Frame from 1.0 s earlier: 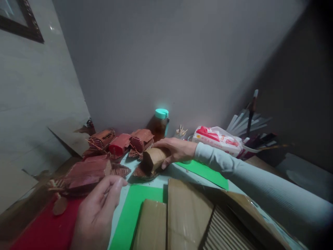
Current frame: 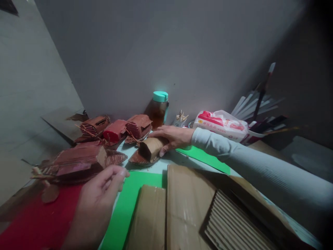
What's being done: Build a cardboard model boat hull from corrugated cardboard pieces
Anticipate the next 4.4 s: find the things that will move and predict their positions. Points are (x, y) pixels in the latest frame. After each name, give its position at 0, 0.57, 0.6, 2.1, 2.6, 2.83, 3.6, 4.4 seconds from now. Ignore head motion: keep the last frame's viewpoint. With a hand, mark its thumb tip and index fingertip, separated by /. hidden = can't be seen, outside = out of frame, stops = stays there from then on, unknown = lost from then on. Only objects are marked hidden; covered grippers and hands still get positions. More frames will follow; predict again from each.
curved brown cardboard piece: (152, 148) (154, 150) (154, 150) (152, 151) (159, 146) (161, 146) (155, 149) (157, 147)
left hand: (129, 170)/(128, 178) (129, 172)/(128, 180) (129, 172)/(128, 180) (128, 173)/(128, 167) (154, 161)/(158, 144) (153, 162)/(157, 145) (150, 165)/(155, 147) (159, 169)/(156, 146)
right hand: (160, 157)/(146, 138) (162, 159)/(148, 142) (162, 159)/(148, 142) (165, 161)/(144, 137) (174, 149)/(158, 122) (187, 146)/(173, 126) (175, 159)/(156, 134) (172, 137)/(167, 131)

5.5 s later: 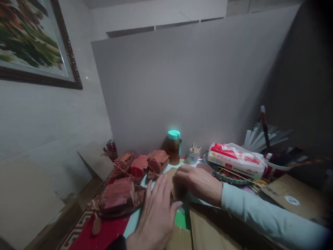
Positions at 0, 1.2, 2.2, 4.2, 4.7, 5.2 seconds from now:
red-handled scissors: outside outside outside outside outside (243, 248)
left hand: (174, 200)/(172, 179) (184, 232)/(182, 249) (184, 229)/outside unknown
right hand: (181, 180)/(181, 183) (189, 171)/(186, 177) (187, 174)/(174, 167) unknown

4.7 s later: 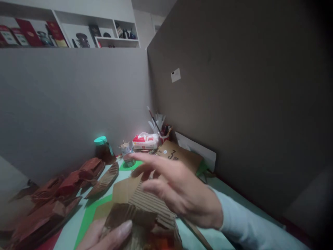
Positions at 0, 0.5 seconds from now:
right hand: (139, 185)/(130, 160) (173, 196)/(172, 197)

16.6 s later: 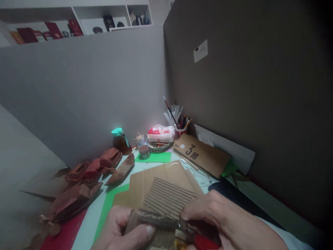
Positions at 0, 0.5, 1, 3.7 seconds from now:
red-handled scissors: (188, 230) (186, 231) (183, 231) (213, 199)
right hand: (188, 239)/outside (188, 239)/outside outside (136, 195)/(138, 195)

